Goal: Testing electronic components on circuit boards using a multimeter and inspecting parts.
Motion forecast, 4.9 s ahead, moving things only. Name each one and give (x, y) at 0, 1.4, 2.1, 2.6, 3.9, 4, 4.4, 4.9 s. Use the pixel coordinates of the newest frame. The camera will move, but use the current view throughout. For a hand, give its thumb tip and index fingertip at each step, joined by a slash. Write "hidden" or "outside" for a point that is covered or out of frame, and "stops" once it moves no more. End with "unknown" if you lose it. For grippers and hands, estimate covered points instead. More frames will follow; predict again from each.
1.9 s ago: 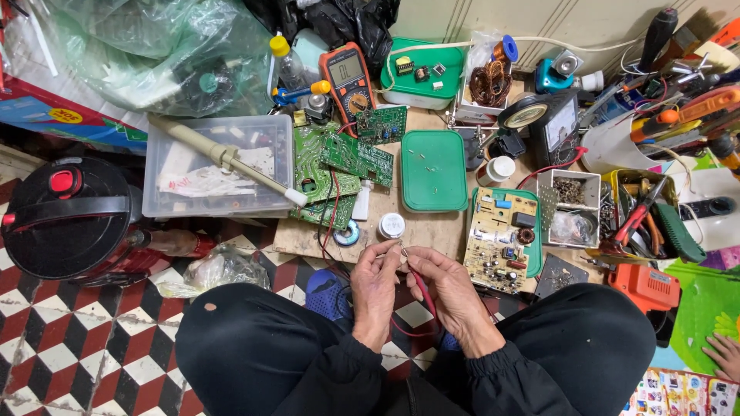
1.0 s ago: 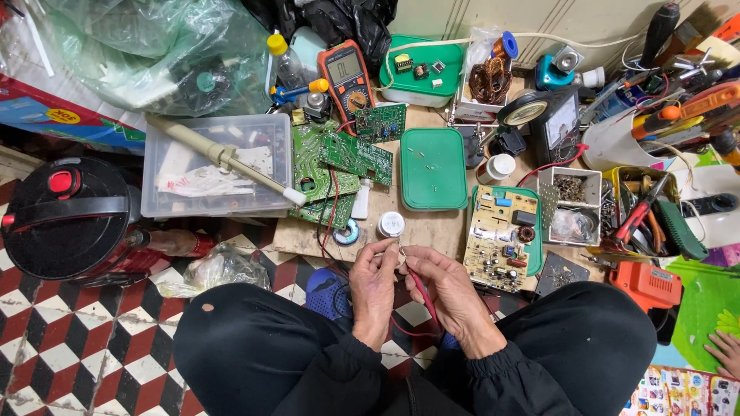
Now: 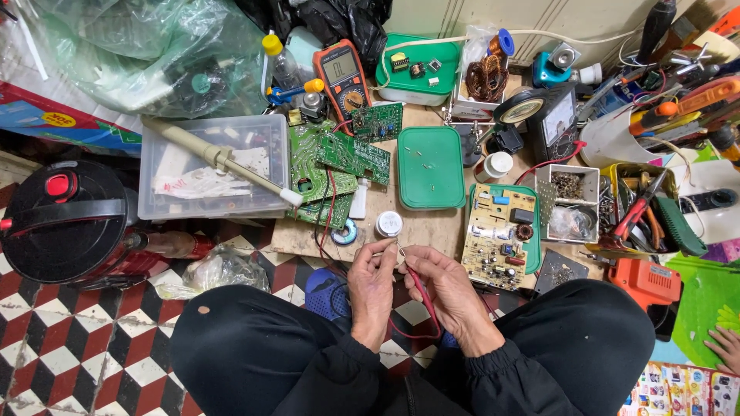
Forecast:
black multimeter probe: (385, 259) (381, 264) (381, 266) (377, 269) stops
left hand: (394, 246)/(394, 237) (386, 260)/(388, 249) stops

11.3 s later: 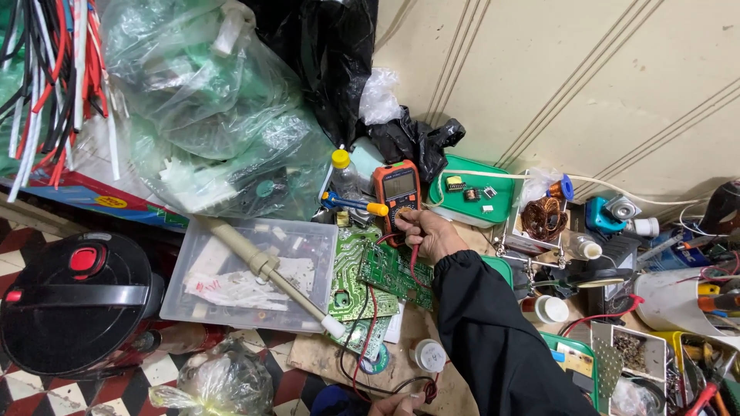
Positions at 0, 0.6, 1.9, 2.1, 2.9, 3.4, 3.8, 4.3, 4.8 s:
red multimeter probe: (414, 254) (418, 262) outside outside outside outside stops
black multimeter probe: hidden hidden outside outside outside outside outside stops
tiny electronic component: hidden hidden outside outside outside (422, 407) (422, 403) stops
right hand: (405, 214)/(407, 215) (411, 218)/(405, 218) outside outside outside outside outside outside outside

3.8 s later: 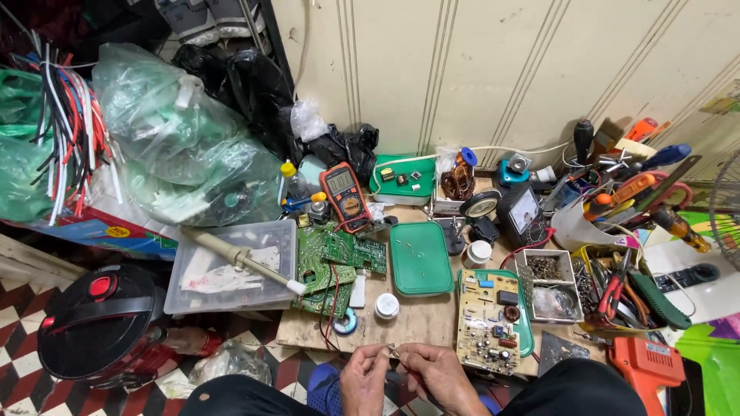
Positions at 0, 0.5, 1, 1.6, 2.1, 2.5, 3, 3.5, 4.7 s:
tiny electronic component: (392, 348) (392, 350) (391, 353) (401, 355) stops
left hand: (385, 357)/(385, 350) (384, 361)/(384, 354) (386, 360)/(385, 354) (395, 362)/(396, 357) stops
right hand: (407, 358)/(396, 354) (407, 362)/(396, 361) (406, 364)/(397, 362) (417, 365)/(408, 364) stops

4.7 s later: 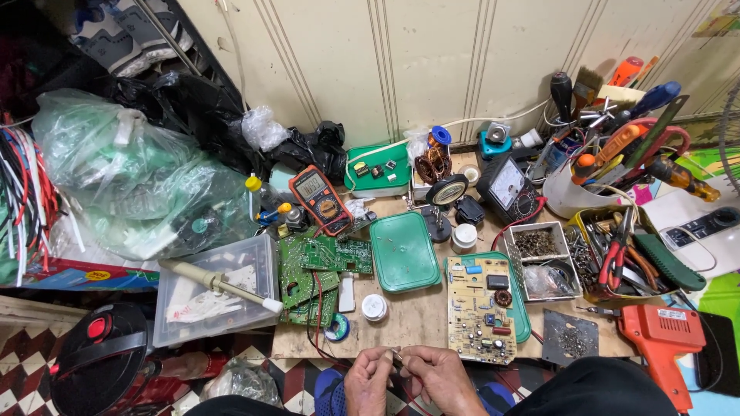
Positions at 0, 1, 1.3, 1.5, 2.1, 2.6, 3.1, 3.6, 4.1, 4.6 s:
red multimeter probe: (413, 378) (416, 376) (416, 376) (417, 376) (418, 376) (418, 377) (419, 376) (419, 376) (414, 377) (426, 325)
black multimeter probe: (386, 365) (392, 366) (394, 364) (394, 365) (394, 364) (395, 365) (396, 366) (399, 365) (390, 367) (419, 298)
left hand: (388, 359)/(390, 353) (392, 357)/(393, 352) (393, 358)/(395, 353) (393, 358)/(395, 353) (392, 361)/(394, 352) (393, 360)/(396, 352) (394, 359)/(397, 352) (394, 355)/(397, 350) (373, 349)/(383, 348) (334, 336)/(347, 332)
right hand: (407, 362)/(399, 361) (411, 361)/(402, 358) (413, 361)/(404, 359) (413, 361)/(404, 359) (413, 361)/(404, 360) (413, 361)/(404, 360) (413, 360)/(404, 358) (411, 361)/(402, 359) (398, 362)/(396, 366) (411, 320)/(413, 329)

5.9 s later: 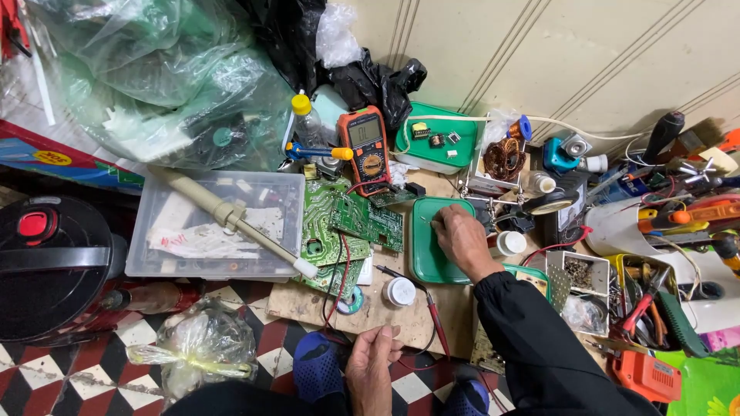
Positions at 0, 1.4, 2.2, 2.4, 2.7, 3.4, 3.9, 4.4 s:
beige desoldering pump: (231, 216) (231, 216) (231, 216) (231, 216) (235, 210) (234, 247) (230, 246) (217, 262)
left hand: (385, 332)/(393, 332) (367, 329)/(375, 311) (154, 330)/(198, 296) (123, 315)/(153, 294) (161, 322)/(187, 306) (192, 288)/(210, 274) (204, 275)/(218, 271) (200, 278)/(216, 277)
right hand: (438, 224)/(442, 222) (377, 332)/(379, 323) (145, 370)/(132, 358) (88, 374)/(82, 347) (227, 242)/(234, 216) (244, 273)/(243, 239) (230, 271)/(236, 240) (239, 280)/(236, 255)

